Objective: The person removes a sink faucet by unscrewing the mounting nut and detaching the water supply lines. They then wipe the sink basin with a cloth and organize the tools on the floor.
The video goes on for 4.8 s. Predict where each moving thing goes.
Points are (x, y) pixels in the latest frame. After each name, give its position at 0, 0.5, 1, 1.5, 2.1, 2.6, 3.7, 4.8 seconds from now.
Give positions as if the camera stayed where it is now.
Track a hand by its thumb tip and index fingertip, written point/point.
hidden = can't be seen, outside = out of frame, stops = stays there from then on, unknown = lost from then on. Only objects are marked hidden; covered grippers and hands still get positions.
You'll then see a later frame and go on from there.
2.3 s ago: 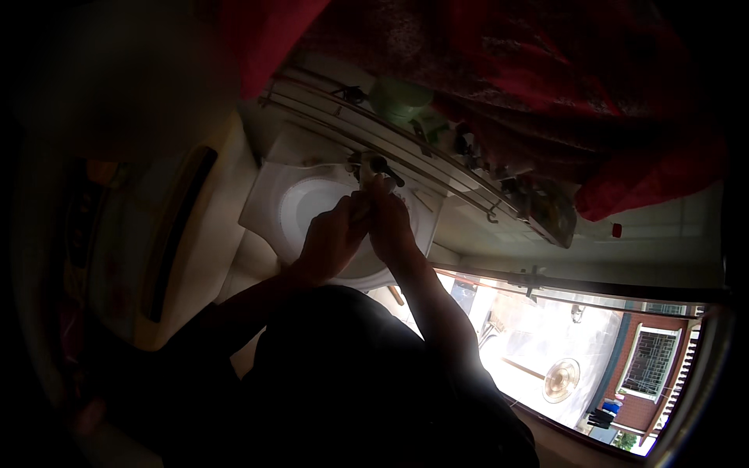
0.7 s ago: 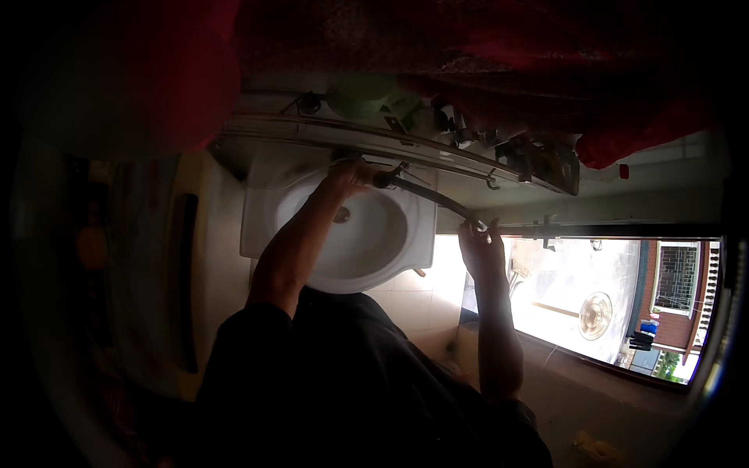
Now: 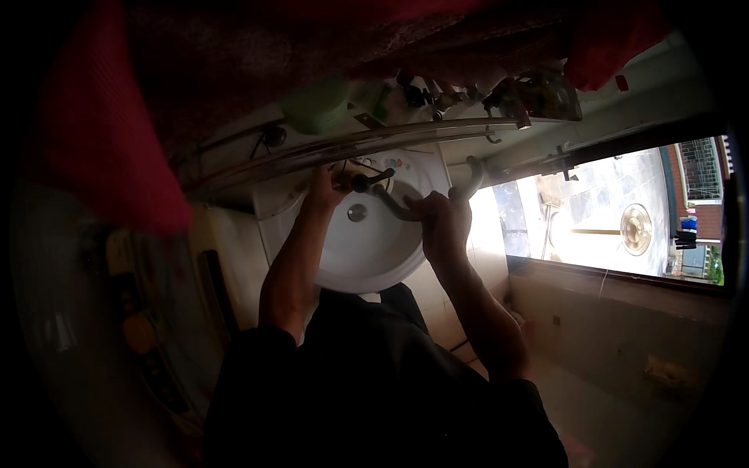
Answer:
cream faucet with curved spout and hose: (355, 181) (370, 182) (381, 191) (395, 200) (396, 206) (414, 225) (444, 245) (437, 258)
left hand: (330, 153)/(346, 156) (344, 164)/(377, 166) (374, 167)/(384, 179) (391, 197)/(402, 203) (380, 195)/(398, 200) (415, 234)/(421, 221) (371, 233)/(373, 231) (355, 167)/(361, 170)
right hand: (430, 198)/(431, 202) (452, 204)/(456, 205) (406, 259)/(405, 246) (459, 269)/(453, 256) (475, 249)/(476, 241) (499, 309)/(495, 299) (525, 313)/(519, 294) (512, 334)/(511, 315)

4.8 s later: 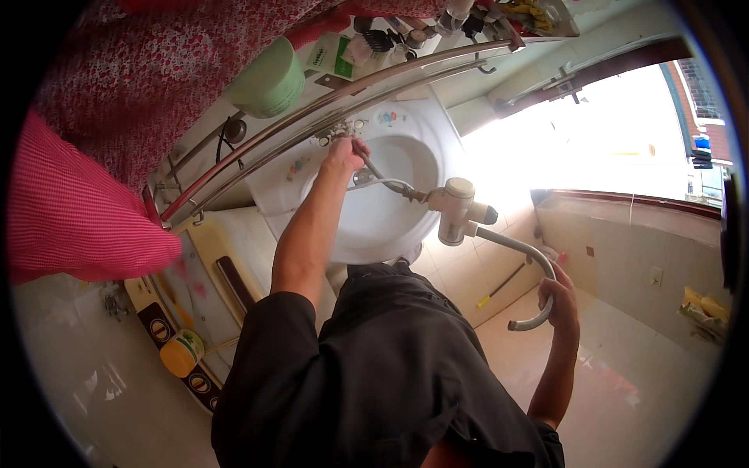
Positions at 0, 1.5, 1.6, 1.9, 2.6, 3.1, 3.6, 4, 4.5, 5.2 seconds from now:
cream faucet with curved spout and hose: (458, 211) (520, 241) (519, 242) (514, 235) (492, 185) (486, 185) (494, 198) (469, 225) (471, 222) (514, 265)
left hand: (353, 134)/(360, 135) (355, 146)/(350, 129) (360, 148)/(356, 127) (362, 139)/(357, 137) (353, 116)/(346, 125) (354, 113)/(343, 118) (341, 122)/(333, 131) (296, 235)/(295, 221) (306, 257)/(298, 250) (337, 300)/(328, 295)
right hand: (548, 282)/(544, 261) (604, 292)/(610, 280) (603, 292)/(609, 281) (595, 294)/(599, 283) (571, 251)/(573, 242) (562, 255)/(563, 248) (564, 268)/(565, 259) (562, 259)/(563, 248) (572, 244)/(572, 231) (586, 277)/(585, 267)

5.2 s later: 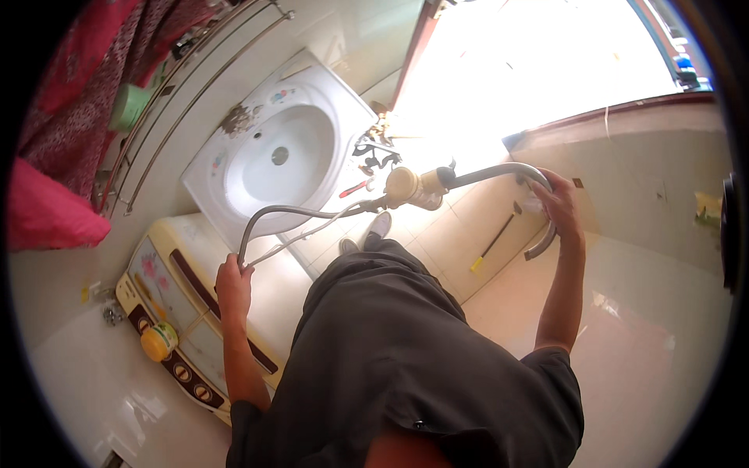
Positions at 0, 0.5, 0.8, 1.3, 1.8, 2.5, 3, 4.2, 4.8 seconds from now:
cream faucet with curved spout and hose: (413, 187) (474, 193) (521, 164) (572, 97) (614, 38) outside (519, 43) (537, 42) (537, 42)
left hand: (251, 268)/(242, 264) (315, 240)/(307, 234) (384, 177)/(375, 172) (483, 70)/(477, 66) (531, 24)/(522, 13) (451, 66)/(443, 69) (503, 42)/(499, 45) (452, 71)/(453, 71) (529, 45)/(531, 44)
right hand: (534, 184)/(531, 173) (609, 236)/(611, 221) (665, 231)/(671, 216) (707, 183)/(715, 173) unknown

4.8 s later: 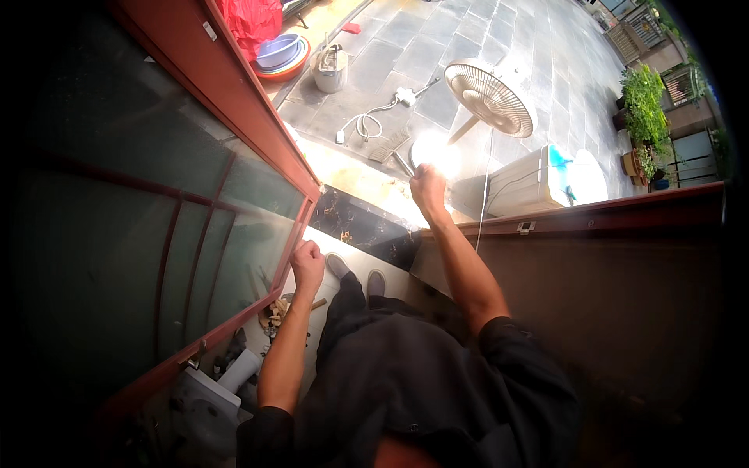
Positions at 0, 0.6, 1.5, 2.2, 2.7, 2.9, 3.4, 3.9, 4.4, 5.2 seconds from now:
left hand: (315, 253)/(314, 255) (298, 372)/(294, 370) (355, 453)/(358, 449) outside (232, 455)/(233, 447) (217, 426)/(221, 417) (201, 427)/(207, 414) (215, 424)/(216, 418) (221, 432)/(216, 426) (224, 444)/(222, 439)
right hand: (415, 179)/(417, 171) (417, 290)/(421, 289) (295, 366)/(293, 359) (219, 392)/(214, 382) (218, 403)/(214, 397) (228, 402)/(229, 397) (219, 423)/(210, 414) (226, 419)/(221, 416) (230, 414)/(223, 404) (222, 410)/(221, 406)

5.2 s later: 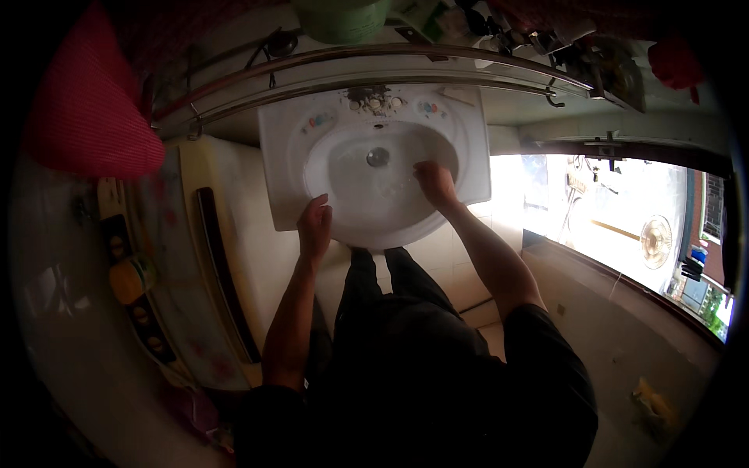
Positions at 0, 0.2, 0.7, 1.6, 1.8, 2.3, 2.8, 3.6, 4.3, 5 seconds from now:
left hand: (329, 207)/(326, 196) (342, 205)/(338, 195) (368, 211)/(361, 182) (320, 310)/(321, 306) (315, 297)/(316, 292) (358, 220)/(338, 210) (323, 247)/(324, 245) (352, 272)/(350, 261) (393, 272)/(391, 260) (383, 282)/(373, 277)
right hand: (416, 173)/(416, 168) (423, 189)/(423, 188) (403, 200)/(395, 178) (486, 285)/(483, 282) (482, 270)/(480, 265) (486, 260)/(482, 260) (481, 279)/(477, 279) (487, 255)/(484, 250) (512, 275)/(512, 277) (532, 253)/(530, 255)

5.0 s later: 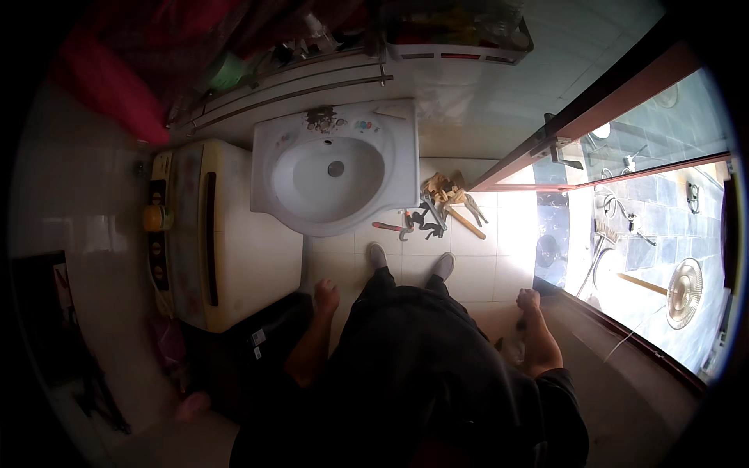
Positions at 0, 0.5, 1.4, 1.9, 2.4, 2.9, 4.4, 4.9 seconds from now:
gray cloth rag: hidden hidden (381, 166) (381, 166) (381, 166) (377, 165) (379, 202) (370, 204)
left hand: (334, 284)/(327, 278) (337, 269)/(336, 265) (400, 220)/(403, 214) (386, 217)/(390, 207) (384, 180)/(379, 173) (381, 170)/(377, 163) (374, 197)/(373, 192) (364, 203)/(367, 197)
right hand: (516, 296)/(514, 298) (489, 276)/(491, 274) (428, 202)/(430, 198) (445, 196)/(450, 189) (442, 194)/(452, 190) (442, 195)/(452, 191) (442, 194)/(452, 191) (442, 204)/(449, 193)

